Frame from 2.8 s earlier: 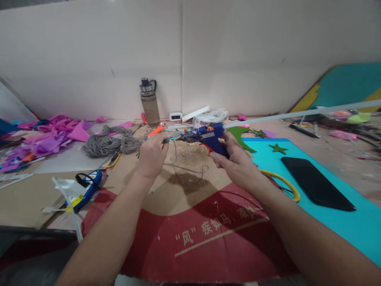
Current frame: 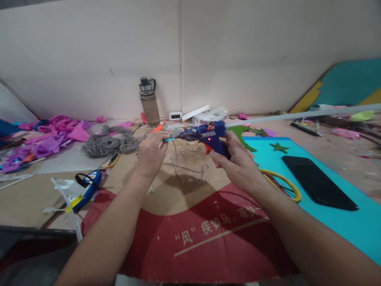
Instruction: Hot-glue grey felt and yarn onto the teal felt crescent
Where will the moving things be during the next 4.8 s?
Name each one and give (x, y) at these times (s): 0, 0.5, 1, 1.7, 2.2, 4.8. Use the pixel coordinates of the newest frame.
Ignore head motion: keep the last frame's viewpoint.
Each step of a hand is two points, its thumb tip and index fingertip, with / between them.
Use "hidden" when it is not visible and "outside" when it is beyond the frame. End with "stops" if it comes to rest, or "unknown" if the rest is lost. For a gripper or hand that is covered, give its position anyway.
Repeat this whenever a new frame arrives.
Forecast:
teal and grey felt crescent: (171, 137) (170, 137) (174, 136) (174, 136) (174, 136) (181, 144)
left hand: (166, 140)/(171, 138) (165, 140)/(170, 138) (165, 142)/(173, 139) (166, 143)/(174, 140) (166, 143)/(173, 140) (182, 145)/(178, 145)

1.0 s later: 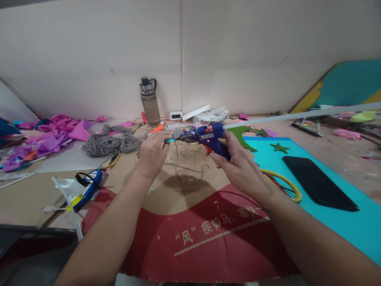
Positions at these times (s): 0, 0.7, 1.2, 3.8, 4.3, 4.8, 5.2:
teal and grey felt crescent: (174, 136) (174, 136) (175, 136) (181, 143) stops
left hand: (166, 142)/(173, 139) (166, 143)/(175, 140) (166, 142)/(174, 140) (182, 145)/(179, 145) stops

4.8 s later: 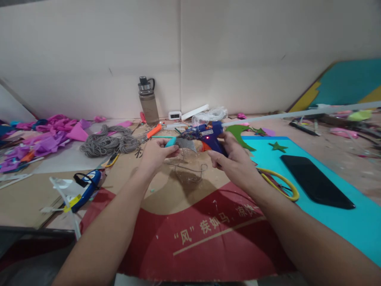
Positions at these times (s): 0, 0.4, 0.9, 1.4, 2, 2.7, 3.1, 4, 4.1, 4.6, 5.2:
blue hot glue gun: (211, 135) (212, 136) (213, 136) (203, 145) (207, 148) hidden hidden hidden hidden hidden hidden
teal and grey felt crescent: (180, 143) (180, 142) (177, 144) (170, 135) (164, 126) (172, 136) (180, 143) (188, 149) (188, 149) (180, 147) (190, 151)
grey yarn strand: (187, 168) (187, 169) (185, 168) (183, 167) (171, 153) (183, 166) (189, 169) (195, 169) (195, 169) (198, 169) (197, 171)
left hand: (181, 146)/(177, 146) (181, 146)/(178, 145) (178, 148)/(174, 146) (169, 140)/(165, 139) (162, 134)/(162, 133) (170, 141)/(170, 139) (181, 148)/(178, 146) (188, 155)/(183, 154) (186, 154)/(183, 155) (180, 153)/(179, 153) (189, 148)/(185, 151)

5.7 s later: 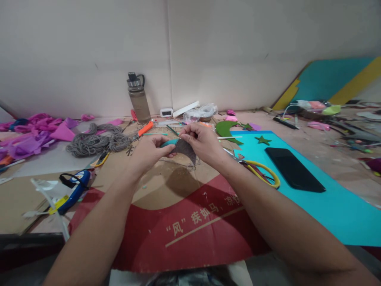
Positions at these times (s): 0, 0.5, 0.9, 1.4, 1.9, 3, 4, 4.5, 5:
teal and grey felt crescent: (180, 146) (180, 147) (180, 147) (183, 150) (184, 150) (181, 144) (173, 135) stops
left hand: (176, 146)/(175, 148) (174, 148)/(174, 150) (174, 149)/(174, 150) (176, 149)/(175, 150) (178, 148)/(178, 148) (175, 143)/(174, 139) (168, 139)/(168, 134) (168, 136)/(169, 132) (167, 134)/(167, 136)
right hand: (182, 135)/(182, 137) (181, 136)/(182, 140) (180, 137)/(182, 141) (180, 142)/(184, 145) (183, 144)/(185, 146) (177, 141)/(179, 142) (181, 140)/(182, 137) (181, 139)/(182, 136) (179, 142)/(181, 139)

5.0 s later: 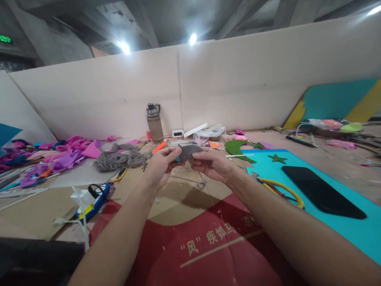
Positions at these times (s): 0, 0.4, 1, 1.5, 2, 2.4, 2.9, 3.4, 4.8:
teal and grey felt crescent: (187, 151) (187, 151) (188, 153) (191, 147) (188, 143) (192, 149) stops
left hand: (182, 149)/(182, 151) (182, 148)/(181, 151) (185, 153)/(184, 152) (176, 143)/(184, 153) (184, 153)/(185, 145) (188, 156)/(189, 150) (188, 154)/(188, 151) (183, 150)/(183, 153) (185, 151)/(186, 152)
right hand: (193, 156)/(194, 154) (194, 155)/(191, 154) (192, 156)/(189, 155) (197, 151)/(190, 147) (185, 168)/(183, 152) (193, 150)/(195, 153) (194, 150)/(195, 152) (195, 148)/(198, 152) (194, 146)/(201, 155)

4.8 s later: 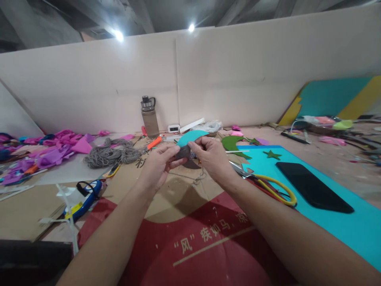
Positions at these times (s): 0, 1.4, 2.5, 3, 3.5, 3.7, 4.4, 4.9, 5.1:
blue hot glue gun: hidden hidden hidden hidden (201, 155) (202, 155) (210, 134) (199, 140) (198, 141)
teal and grey felt crescent: (188, 143) (194, 142) (182, 145) (177, 139) (162, 132) (165, 134) (160, 135) (166, 138) (166, 139)
grey yarn strand: (192, 178) (198, 180) (187, 177) (183, 175) (182, 176) (184, 178) (181, 175) (183, 177) (184, 178)
left hand: (179, 147)/(181, 148) (191, 162)/(188, 168) (174, 148)/(170, 148) (169, 144)/(165, 144) (157, 138)/(154, 138) (159, 140)/(156, 140) (155, 142)/(153, 142) (159, 143)/(157, 144) (162, 143)/(159, 144)
right hand: (189, 142)/(196, 152) (195, 138)/(206, 144) (184, 146)/(188, 148) (183, 149)/(182, 164) (203, 155)/(207, 159) (204, 163)/(204, 162) (206, 149)/(207, 142) (195, 152)/(193, 143) (195, 153)/(192, 142)

